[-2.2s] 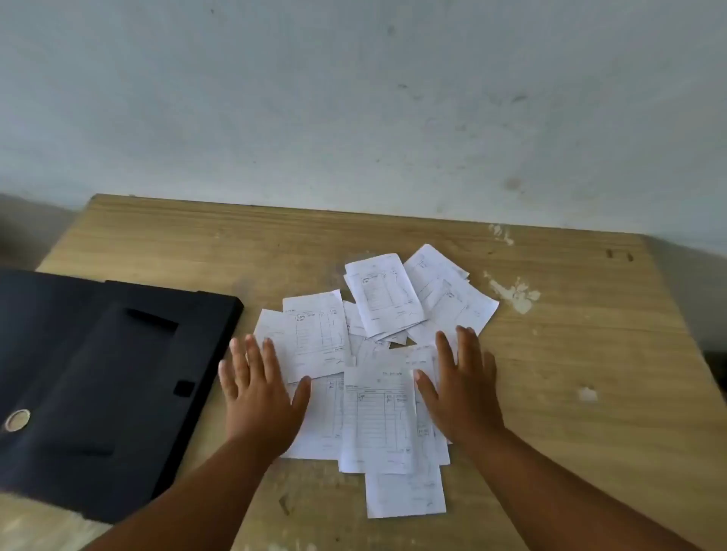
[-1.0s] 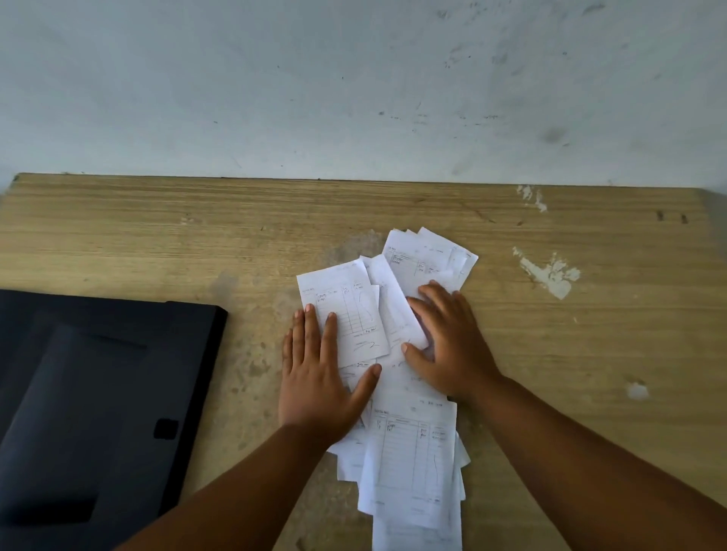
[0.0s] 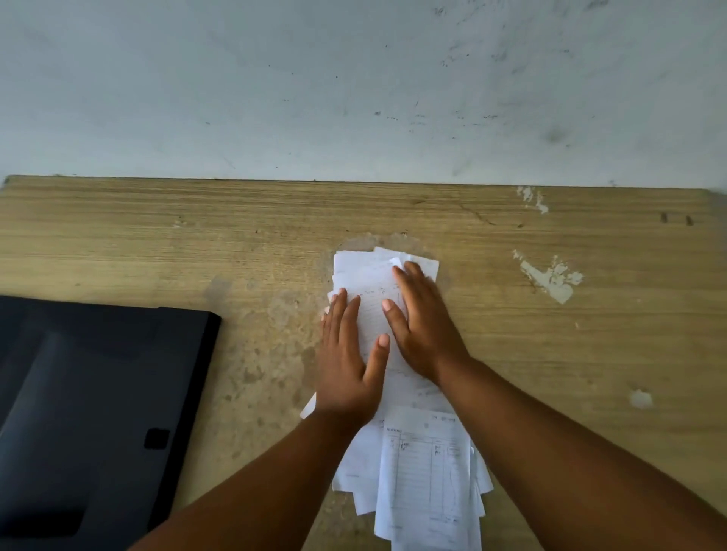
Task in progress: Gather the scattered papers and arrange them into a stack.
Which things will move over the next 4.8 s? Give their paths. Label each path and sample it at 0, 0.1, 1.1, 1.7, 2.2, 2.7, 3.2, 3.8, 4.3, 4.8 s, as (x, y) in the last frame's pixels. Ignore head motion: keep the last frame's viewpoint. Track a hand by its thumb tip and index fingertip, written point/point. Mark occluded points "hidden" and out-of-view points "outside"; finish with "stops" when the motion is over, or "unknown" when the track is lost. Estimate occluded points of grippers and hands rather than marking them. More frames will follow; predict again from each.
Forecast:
white paper receipts: (398, 384) (397, 389) (402, 418) (392, 386) (387, 379) (385, 373) (384, 373) (385, 376) (382, 377) (386, 382)
left hand: (379, 331)/(354, 297) (368, 332)/(342, 299) (397, 468)/(363, 396) (391, 453)/(344, 384) (361, 401)/(333, 359) (390, 393)/(351, 328) (386, 393)/(352, 329) (387, 399)/(353, 330) stops
right hand: (389, 300)/(398, 266) (402, 304)/(409, 272) (422, 456)/(449, 394) (412, 424)/(434, 363) (418, 384)/(436, 346) (406, 339)/(452, 302) (386, 356)/(407, 340) (400, 361)/(406, 352) (393, 354)/(416, 339) (396, 357)/(410, 351)

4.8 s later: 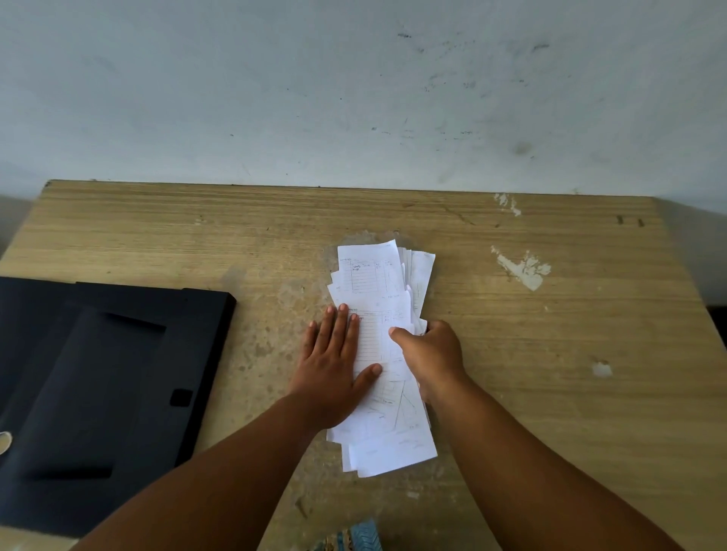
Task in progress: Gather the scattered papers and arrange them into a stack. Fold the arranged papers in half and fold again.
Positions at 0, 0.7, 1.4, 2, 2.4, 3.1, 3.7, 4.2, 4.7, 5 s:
white paper receipts: (381, 352) (376, 355) (371, 342) (386, 242) (393, 267) (383, 276) (388, 279) (384, 283) (386, 289) (389, 289)
left hand: (377, 363)/(351, 311) (375, 365)/(349, 315) (370, 349)/(333, 306) (368, 286)/(367, 267) (383, 321)/(368, 293) (369, 318)/(350, 290) (361, 319)/(352, 290) (362, 321)/(347, 300) (363, 325)/(348, 307) (367, 323)/(353, 299)
right hand: (389, 328)/(401, 327) (384, 345)/(398, 335) (396, 334)/(395, 321) (416, 282)/(420, 263) (411, 320)/(420, 295) (412, 319)/(421, 298) (397, 316)/(414, 301) (401, 314)/(418, 295) (400, 322)/(418, 303) (404, 308)/(420, 297)

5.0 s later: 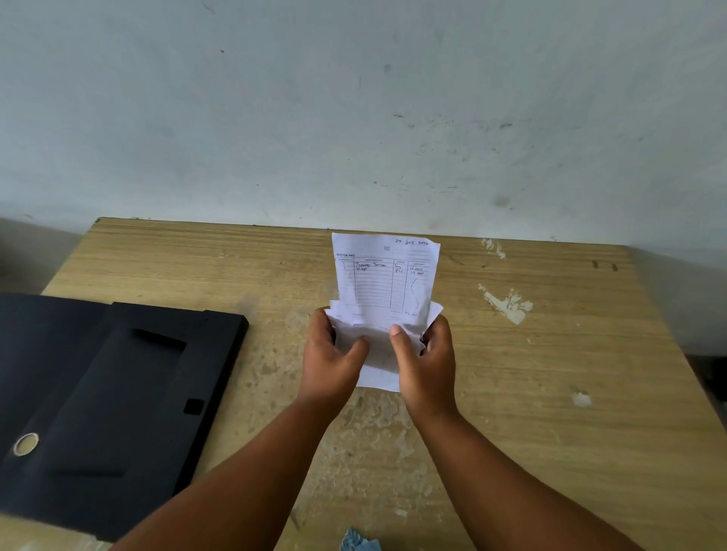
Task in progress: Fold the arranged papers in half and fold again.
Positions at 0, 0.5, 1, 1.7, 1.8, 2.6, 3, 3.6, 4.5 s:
white paper receipts: (382, 312) (382, 310) (378, 321) (383, 327) (383, 329) (382, 330) (379, 332) (376, 343) (373, 347)
left hand: (362, 341)/(351, 320) (366, 343)/(353, 328) (350, 332)/(345, 314) (360, 332)/(352, 312) (366, 334)/(350, 311) (350, 296)/(350, 314) (362, 282)/(356, 316) (353, 297)/(354, 315) (348, 299)/(359, 318)
right hand: (393, 328)/(408, 319) (406, 299)/(408, 290) (440, 293)/(433, 291) (420, 322)/(403, 324) (423, 309)/(393, 314) (421, 301)/(400, 315) (412, 293)/(396, 316) (412, 310)/(406, 308) (408, 307)/(397, 309)

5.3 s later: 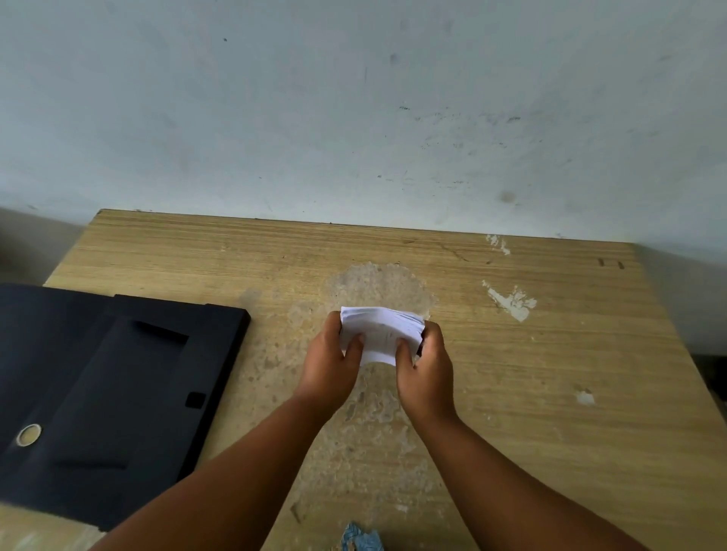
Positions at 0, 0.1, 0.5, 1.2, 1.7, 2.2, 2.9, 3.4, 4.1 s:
white paper receipts: (382, 334) (382, 340) (378, 335) (370, 341) (375, 351) (376, 347) (373, 347) (366, 316) (367, 313)
left hand: (355, 333)/(353, 319) (365, 344)/(357, 326) (374, 336)/(322, 294) (345, 333)/(348, 327) (345, 324)/(345, 337) (351, 329)/(348, 331) (338, 351)/(335, 334) (355, 329)/(349, 310) (346, 319)/(350, 305)
right hand: (405, 340)/(411, 325) (401, 348)/(409, 330) (405, 337)/(399, 323) (415, 322)/(398, 337) (416, 329)/(408, 340) (414, 328)/(407, 329) (409, 357)/(415, 343) (388, 346)/(393, 325) (379, 332)/(382, 333)

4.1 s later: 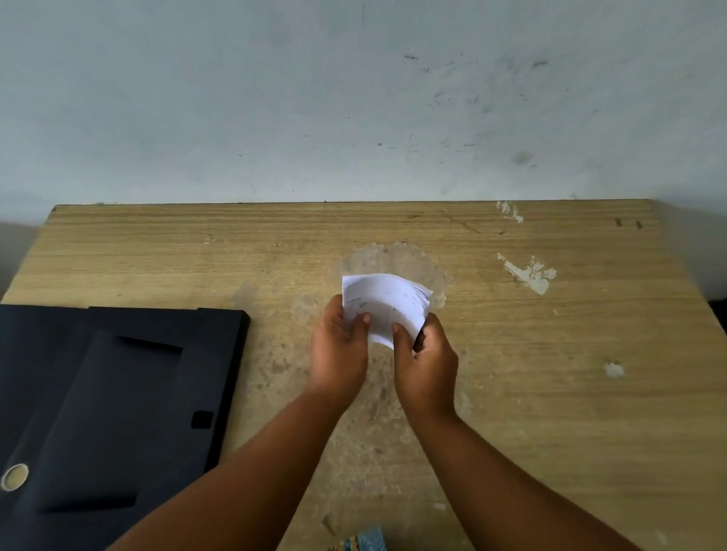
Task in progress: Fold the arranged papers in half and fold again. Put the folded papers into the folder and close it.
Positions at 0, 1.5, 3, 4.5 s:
white paper receipts: (385, 307) (93, 412) (197, 359) hidden
black box folder: (123, 426) (123, 426) (174, 374) (178, 374)
left hand: (361, 314)/(365, 300) (64, 419)/(72, 408) (171, 358)/(174, 349) (137, 427)/(148, 366)
right hand: (399, 327)/(403, 327) (152, 417)/(169, 410) (197, 382)/(242, 335) (246, 374)/(255, 347)

